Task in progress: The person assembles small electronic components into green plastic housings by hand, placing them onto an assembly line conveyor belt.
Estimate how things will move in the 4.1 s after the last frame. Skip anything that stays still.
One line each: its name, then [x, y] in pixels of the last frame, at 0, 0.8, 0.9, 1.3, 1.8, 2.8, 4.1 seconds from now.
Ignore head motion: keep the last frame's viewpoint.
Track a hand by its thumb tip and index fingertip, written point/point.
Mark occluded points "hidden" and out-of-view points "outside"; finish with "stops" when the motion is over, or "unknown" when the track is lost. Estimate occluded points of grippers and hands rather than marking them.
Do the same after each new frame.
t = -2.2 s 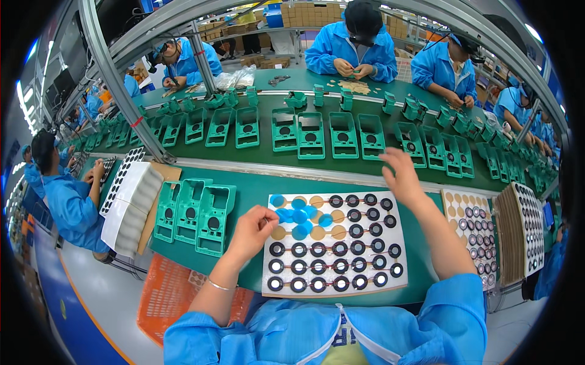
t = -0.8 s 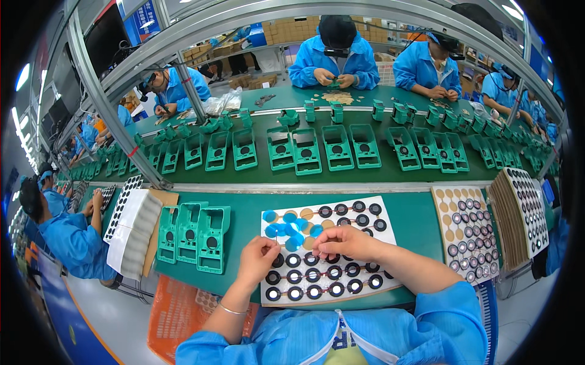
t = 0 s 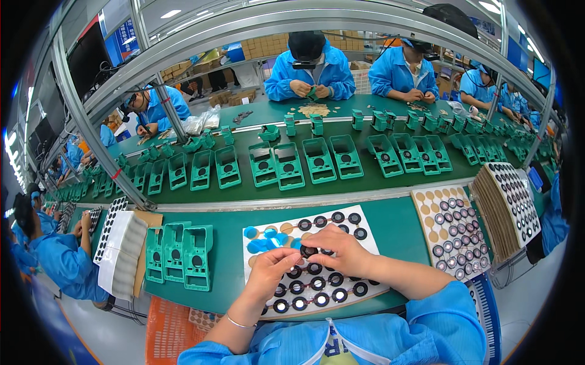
small round black speaker: [309, 250] [352, 162] [357, 158] [354, 160] [356, 160] [362, 159] hidden
green plastic housing: [346, 156] [346, 156] [346, 156] [346, 156] [346, 156] [359, 153] [364, 150]
left hand: [296, 256]/[300, 253] [263, 254]/[263, 253] [254, 255]/[253, 253] [252, 260]/[251, 258] [252, 261]/[250, 260] [251, 261]/[250, 260] [250, 254]/[247, 252]
right hand: [312, 260]/[304, 241] [346, 173]/[347, 162] [354, 163]/[356, 156] [354, 162]/[354, 159] [356, 162]/[356, 158] [363, 162]/[361, 158] [370, 166]/[367, 155]

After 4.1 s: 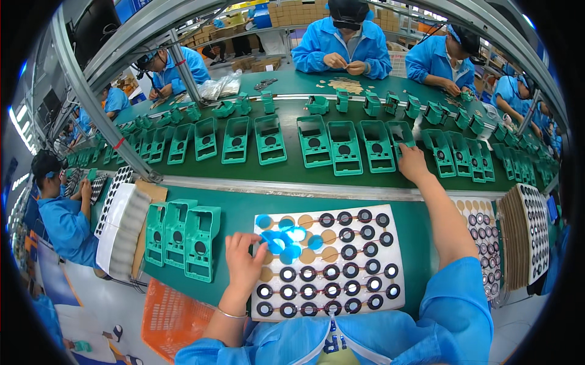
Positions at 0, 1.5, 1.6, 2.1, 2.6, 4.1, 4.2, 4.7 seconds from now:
small round black speaker: [288, 274] [314, 268] [318, 258] [321, 258] [329, 262] [400, 152] stops
green plastic housing: [402, 141] [437, 138] stops
left hand: [261, 245]/[259, 243] [300, 264]/[302, 259] [297, 264]/[300, 260] [310, 268]/[312, 267] [317, 268]/[320, 267] [271, 257]/[269, 257] [270, 260]/[269, 259] [267, 262]/[268, 258]
right hand: [403, 159]/[401, 146] [326, 277]/[319, 269] [324, 278]/[316, 258] [330, 278]/[322, 261] [333, 277]/[328, 259] [403, 160]/[404, 150] [402, 157]/[402, 149] [403, 157]/[399, 151]

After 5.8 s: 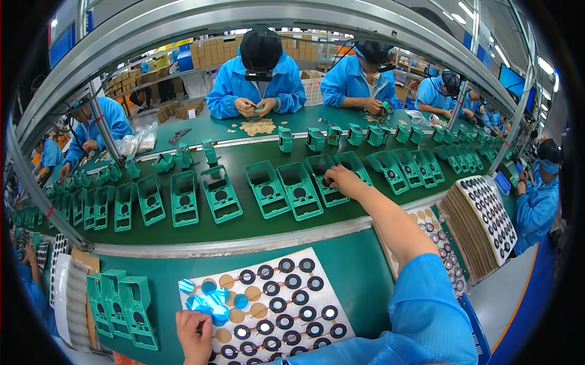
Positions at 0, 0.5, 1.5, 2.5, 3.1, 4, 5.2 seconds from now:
small round black speaker: [327, 182] [332, 181] [338, 180] [343, 180] [341, 181] [355, 177] [355, 177]
green plastic housing: [326, 180] [326, 180] [326, 180] [343, 177] [344, 180] [353, 175] [353, 175]
green plastic housing: [299, 191] [299, 191] [299, 191] [299, 191] [299, 191] [261, 194] [256, 193]
green plastic housing: [267, 189] [267, 189] [267, 189] [267, 189] [267, 189] [231, 195] [225, 193]
green plastic housing: [220, 193] [220, 193] [220, 193] [220, 193] [220, 193] [203, 200] [198, 200]
green plastic housing: [184, 198] [184, 198] [184, 198] [184, 198] [184, 198] [179, 202] [170, 205]
left hand: [208, 322]/[207, 322] [207, 322]/[205, 320] [206, 322]/[204, 319] [210, 321]/[208, 321] [205, 320]/[203, 320] [206, 323]/[203, 322] [228, 282]/[227, 281]
right hand: [333, 187]/[328, 180] [334, 186]/[328, 177] [337, 186]/[331, 174] [341, 186]/[340, 181] [342, 186]/[338, 174] [281, 200]/[272, 179] [258, 283]/[250, 272]

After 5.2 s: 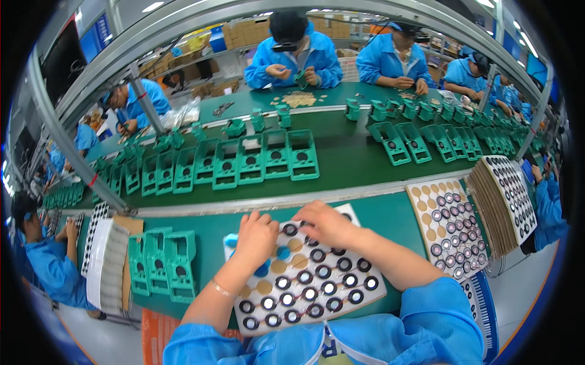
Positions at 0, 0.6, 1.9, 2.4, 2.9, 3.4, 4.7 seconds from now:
small round black speaker: [290, 229] [295, 231] [311, 156] [315, 157] [316, 157] [314, 158] [305, 153]
small round black speaker: [305, 228] [305, 228] [305, 228] [305, 228] [305, 228] [305, 228] [281, 226]
left hand: [275, 232]/[274, 231] [275, 232]/[274, 225] [275, 249]/[277, 249] [274, 254]/[273, 253] [270, 254]/[269, 252] [256, 250]/[254, 249] [250, 243]/[255, 240]
right hand: [302, 232]/[296, 221] [300, 238]/[287, 222] [314, 167]/[310, 155] [318, 161]/[313, 155] [320, 164]/[315, 156] [319, 168]/[315, 152] [280, 216]/[280, 216]

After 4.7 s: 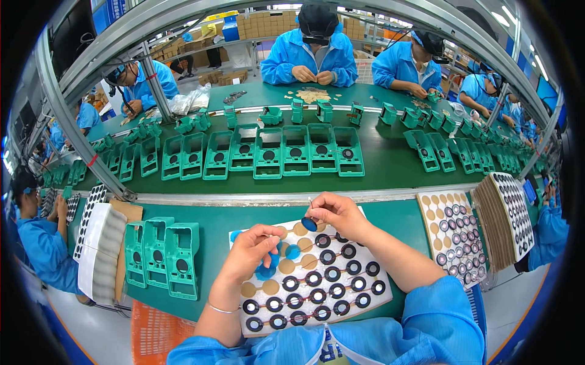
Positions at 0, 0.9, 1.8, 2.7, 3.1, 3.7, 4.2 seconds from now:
small round black speaker: [310, 224] [295, 237] [292, 241] [335, 145] [334, 151] stops
left hand: [280, 239]/[283, 236] [283, 239]/[287, 239] [283, 245]/[287, 245] [271, 245]/[271, 245] [271, 248]/[271, 247] stops
right hand: [312, 213]/[312, 213] [299, 248]/[290, 232] [295, 253]/[288, 237] [335, 150]/[336, 143] [337, 156]/[334, 150] stops

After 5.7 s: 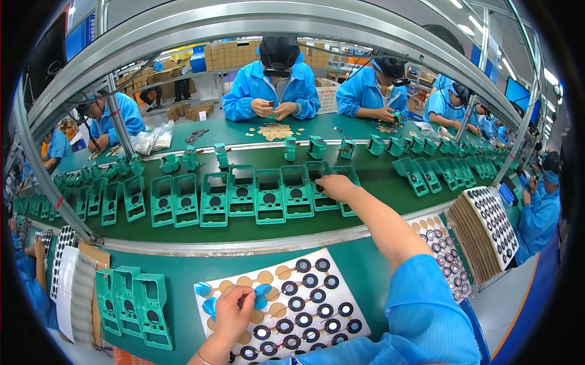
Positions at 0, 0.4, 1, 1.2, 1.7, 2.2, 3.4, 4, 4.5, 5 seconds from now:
small round black speaker: [289, 288] [289, 288] [289, 288] [289, 288] [289, 288] [289, 288] [255, 306] [229, 321] [219, 314] [205, 320]
right hand: [325, 192]/[320, 185] [324, 190]/[320, 185] [328, 192]/[323, 184] [328, 192]/[323, 184] [331, 192]/[326, 181] [335, 193]/[328, 186] [264, 287]/[263, 282] [258, 296]/[246, 286] [257, 298]/[246, 271] [252, 303]/[241, 287]

